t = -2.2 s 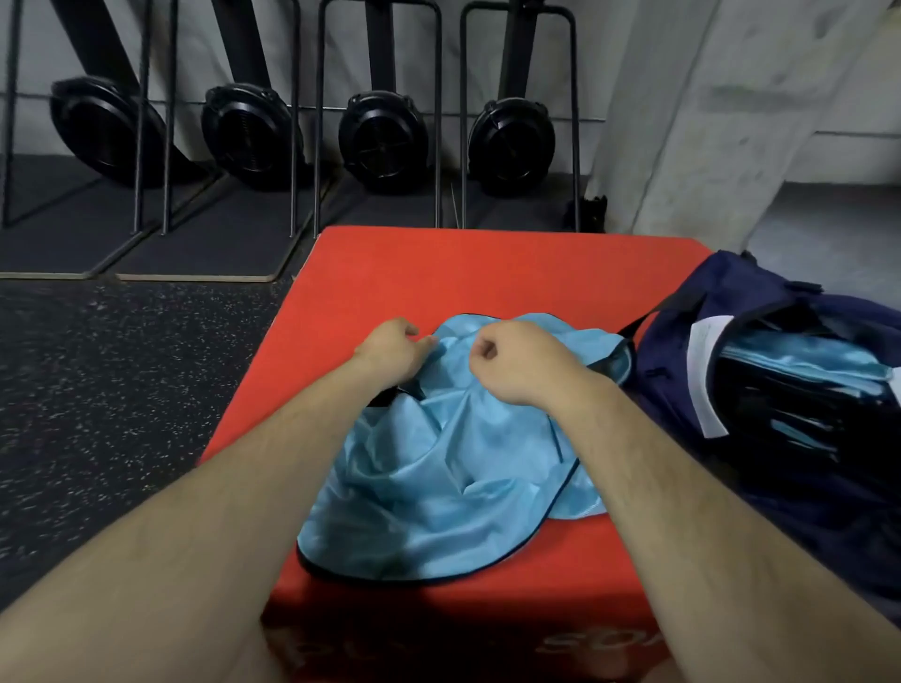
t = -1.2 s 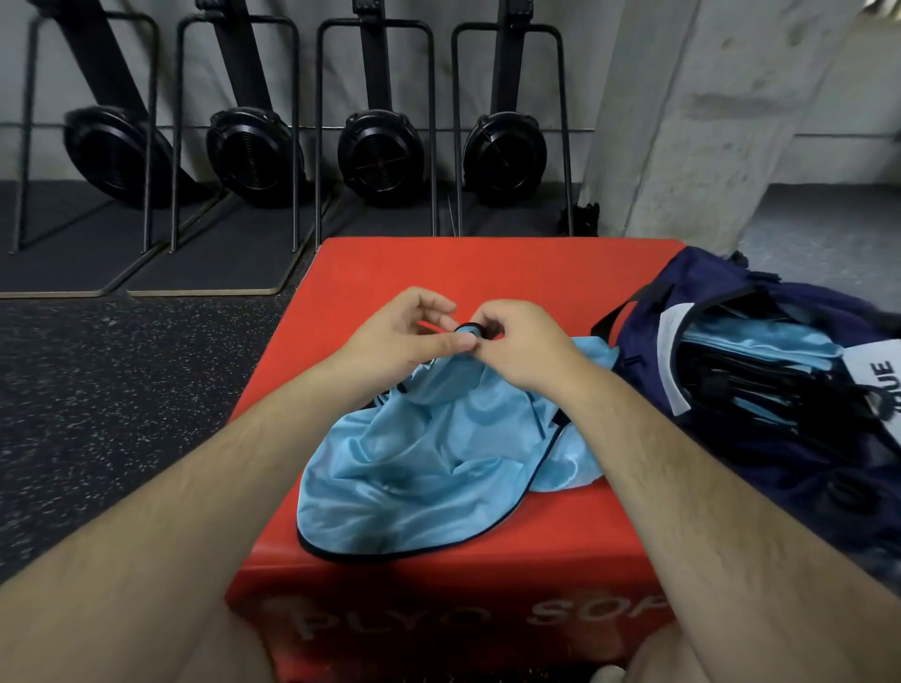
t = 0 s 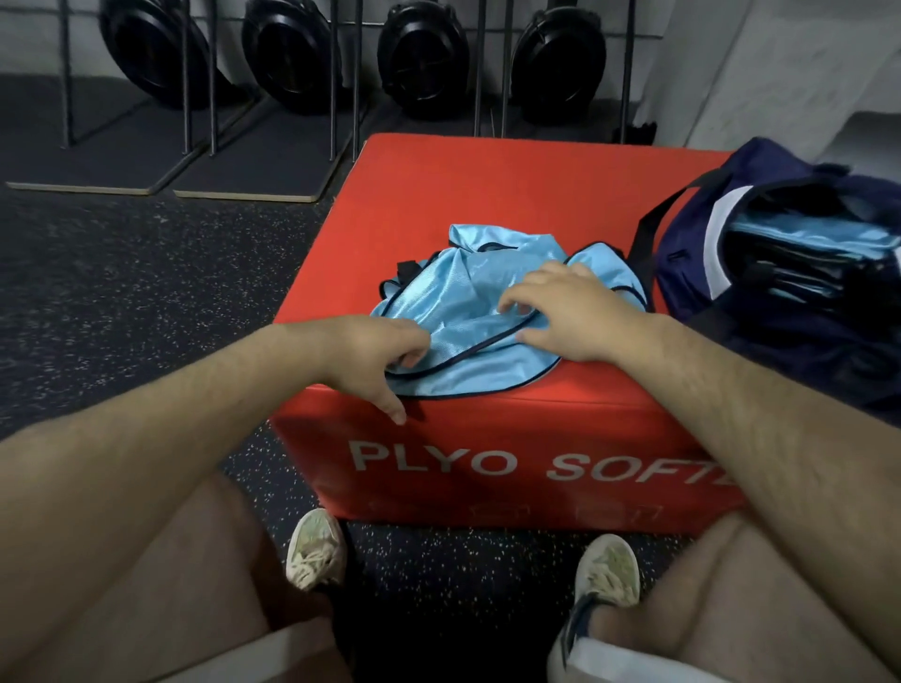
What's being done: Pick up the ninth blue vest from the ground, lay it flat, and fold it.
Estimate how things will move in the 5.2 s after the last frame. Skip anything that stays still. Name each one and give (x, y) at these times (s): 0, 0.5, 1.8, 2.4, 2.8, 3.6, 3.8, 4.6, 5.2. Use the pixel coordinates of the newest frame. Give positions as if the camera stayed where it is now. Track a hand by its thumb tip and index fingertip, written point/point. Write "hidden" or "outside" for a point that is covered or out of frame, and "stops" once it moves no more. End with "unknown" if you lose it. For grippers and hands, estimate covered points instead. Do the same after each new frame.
light blue vest with black trim: (479, 310) (484, 300) (491, 257) (509, 264) (511, 264) (508, 189) (516, 98) (500, 2) (518, 19)
left hand: (406, 419)/(406, 366) (397, 352)/(411, 344) (434, 202)/(395, 190) (524, 214)/(514, 216) (506, 196)/(506, 192) (336, 46)/(349, 50) outside outside outside
right hand: (515, 330)/(501, 308) (511, 330)/(518, 314) (579, 235)/(580, 232) (515, 203)/(529, 207) (509, 213)/(505, 207) (745, 64)/(711, 73) outside outside outside

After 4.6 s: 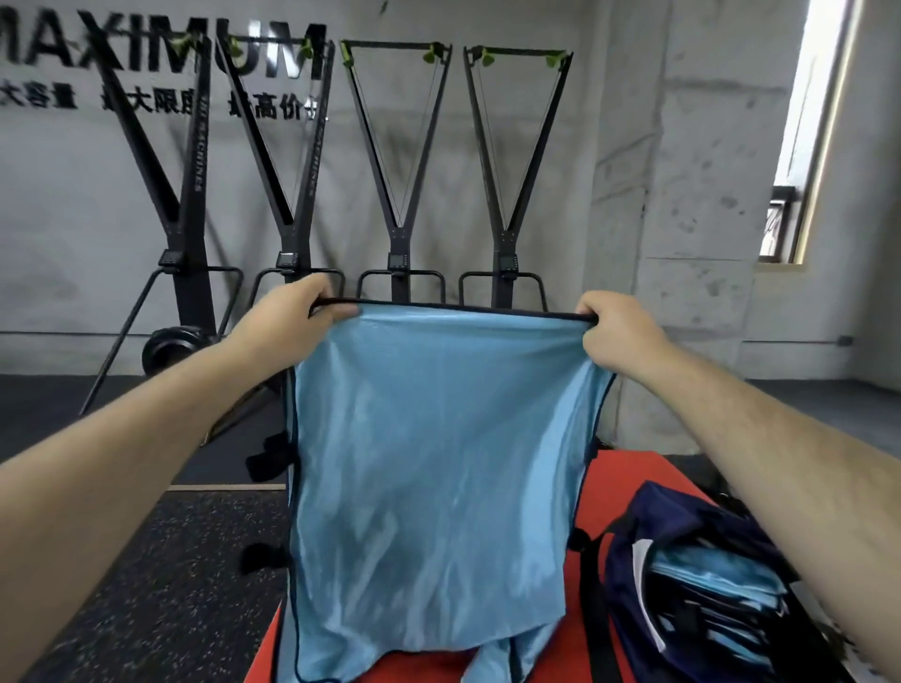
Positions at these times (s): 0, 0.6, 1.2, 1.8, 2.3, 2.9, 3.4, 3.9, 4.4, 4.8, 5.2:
light blue vest with black trim: (439, 479) (453, 472) (459, 496) (434, 489) (436, 478) (438, 530) (443, 417) (428, 561) (424, 529) (419, 560) (421, 601)
left hand: (350, 302)/(318, 312) (295, 321)/(329, 321) (325, 386)/(340, 389) (349, 415)/(349, 394) (310, 410)/(321, 391) (355, 453)/(320, 426) (329, 408)/(346, 388) (367, 626)/(394, 600) (357, 571)/(381, 555) (345, 634)/(359, 612) outside
right hand: (611, 333)/(586, 331) (523, 348)/(528, 329) (506, 447)/(526, 413) (539, 422)/(537, 407) (558, 411)/(547, 414) (527, 456)/(547, 431) (559, 421)/(539, 400) (517, 620)/(506, 601) (495, 581)/(490, 562) (507, 634)/(500, 611) outside/(522, 681)

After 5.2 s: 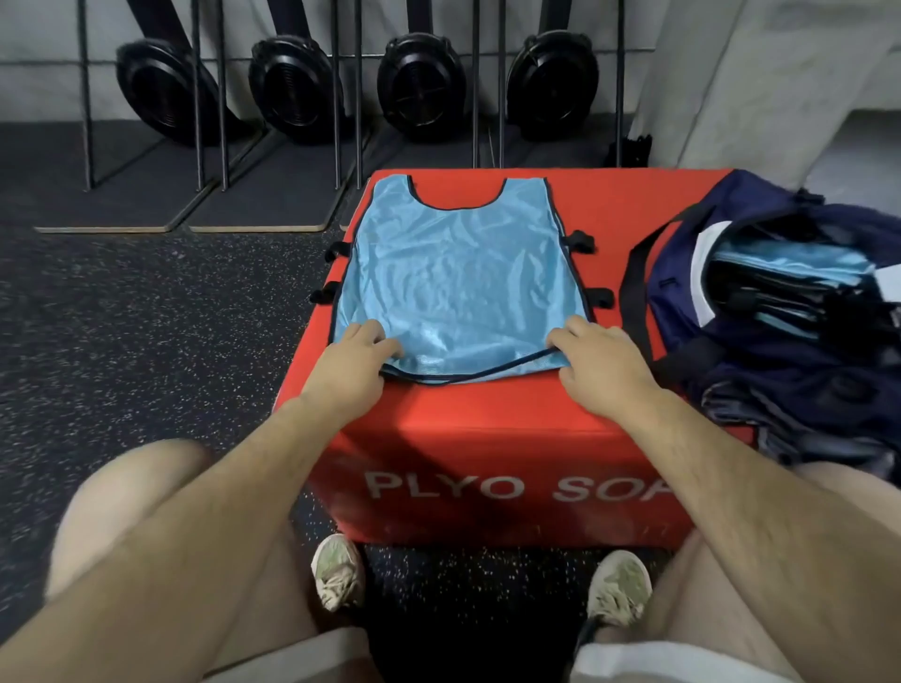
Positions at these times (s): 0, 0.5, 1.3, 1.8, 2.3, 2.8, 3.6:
light blue vest with black trim: (458, 284) (459, 308) (462, 315) (457, 307) (459, 304) (474, 328) (489, 307)
left hand: (364, 374)/(392, 357) (392, 410)/(403, 402) (512, 389)/(502, 379) (543, 342)/(535, 323) (536, 301)/(534, 266) (487, 275)/(482, 255) (401, 265)/(398, 252)
right hand: (571, 365)/(555, 349) (564, 390)/(551, 387) (542, 389)/(549, 394) (561, 344)/(574, 320) (539, 286)/(532, 255) (507, 279)/(509, 245) (415, 291)/(410, 258)

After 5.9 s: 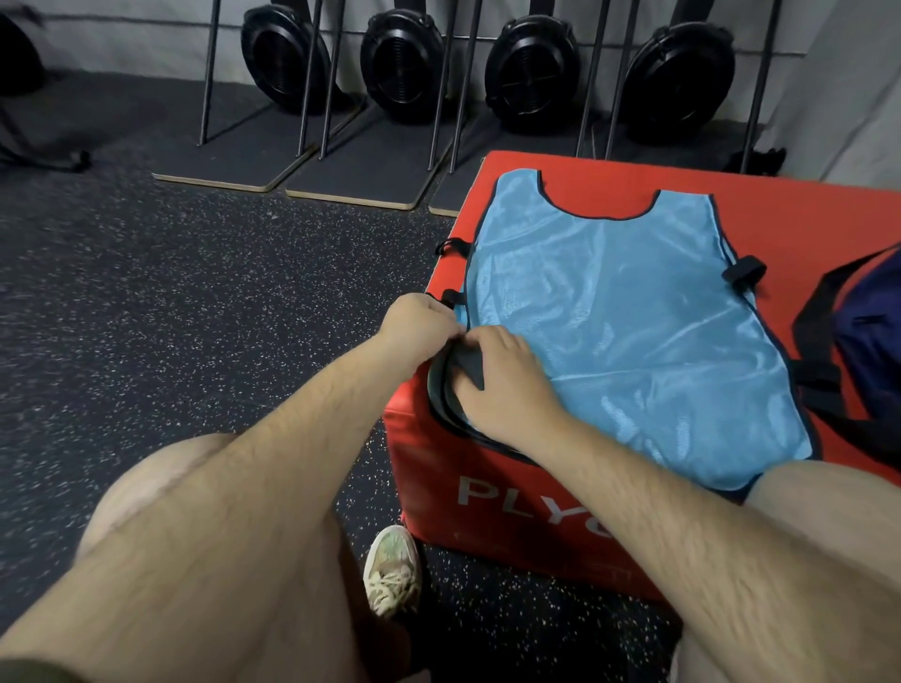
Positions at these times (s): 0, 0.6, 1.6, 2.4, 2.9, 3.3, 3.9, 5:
light blue vest with black trim: (619, 327) (615, 329) (604, 323) (628, 344) (626, 325) (654, 298) (713, 347) (575, 329)
left hand: (458, 330)/(456, 325) (439, 336)/(434, 331) (627, 375)/(627, 343) (644, 510)/(651, 431) (547, 416)/(584, 395) (469, 309)/(492, 308) (506, 253)/(463, 258) (473, 223)/(474, 227)
right hand: (456, 369)/(464, 344) (447, 389)/(450, 347) (646, 389)/(659, 353) (681, 519)/(673, 445) (767, 454)/(743, 416) (833, 374)/(834, 377) outside (704, 235)/(703, 249)

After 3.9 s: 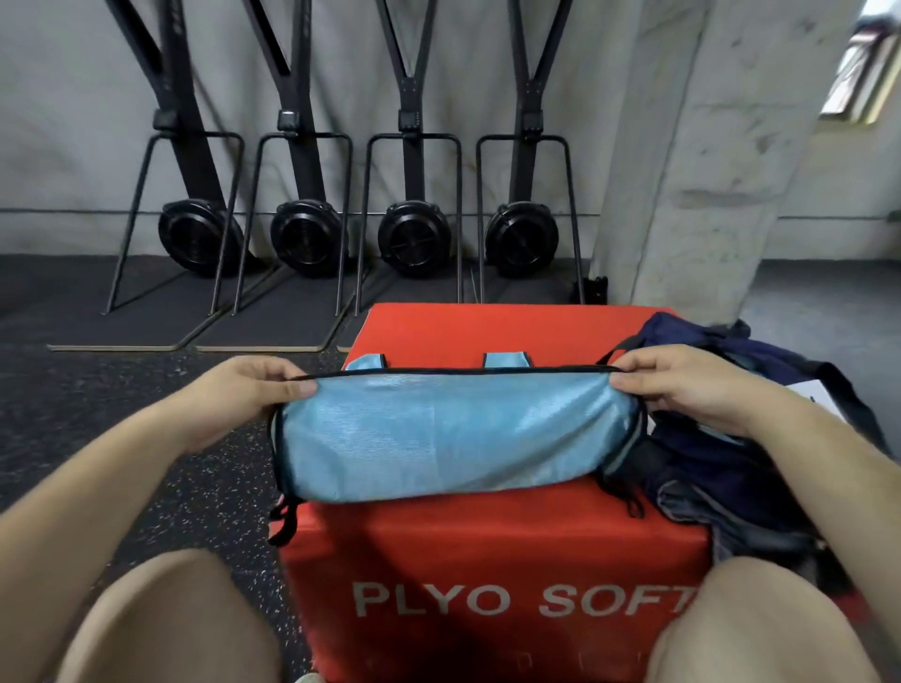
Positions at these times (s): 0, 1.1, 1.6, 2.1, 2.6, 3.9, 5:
light blue vest with black trim: (453, 430) (440, 433) (437, 438) (442, 366) (454, 307) (466, 402) (468, 407)
left hand: (319, 395)/(313, 397) (352, 363)/(354, 366) (357, 361)/(357, 362) (345, 296)/(344, 297) (322, 196)/(328, 201) (382, 455)/(392, 444) (366, 452)/(360, 444)
right hand: (603, 384)/(603, 387) (517, 352)/(520, 361) (518, 364)/(514, 358) (537, 304)/(531, 299) (594, 220)/(583, 210) (553, 455)/(549, 449) (393, 458)/(391, 451)

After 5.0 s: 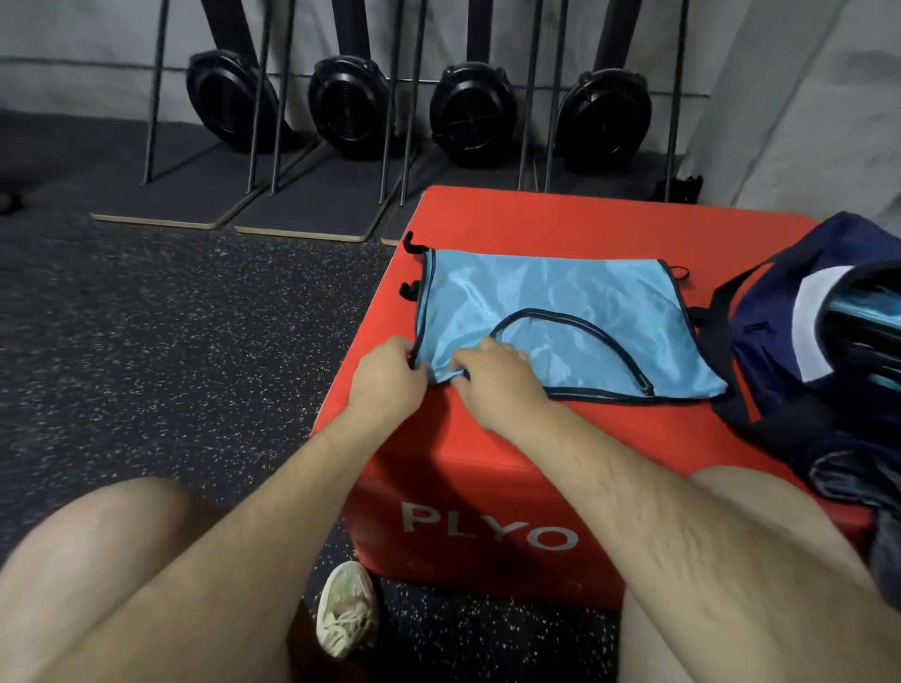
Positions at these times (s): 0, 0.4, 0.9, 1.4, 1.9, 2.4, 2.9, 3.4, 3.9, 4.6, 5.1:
light blue vest with black trim: (556, 324) (542, 341) (549, 345) (545, 345) (550, 347) (543, 345) (526, 336) (480, 346) (495, 359) (522, 360) (511, 368)
left hand: (423, 365)/(415, 354) (393, 327)/(386, 328) (394, 319)/(397, 313) (381, 305)/(359, 310) (422, 296)/(424, 283) (413, 303)/(374, 308) (377, 282)/(376, 277) (380, 221)/(389, 221) (512, 261)/(511, 240) (596, 278)/(586, 275) (517, 279)/(520, 283)
right hand: (457, 376)/(453, 367) (431, 416)/(432, 391) (413, 337)/(410, 317) (388, 343)/(401, 319) (401, 340)/(418, 306) (359, 403)/(392, 359) (371, 375)/(376, 375) (364, 334)/(342, 323) (536, 366)/(517, 342) (570, 372)/(568, 351) (542, 317)/(537, 290)

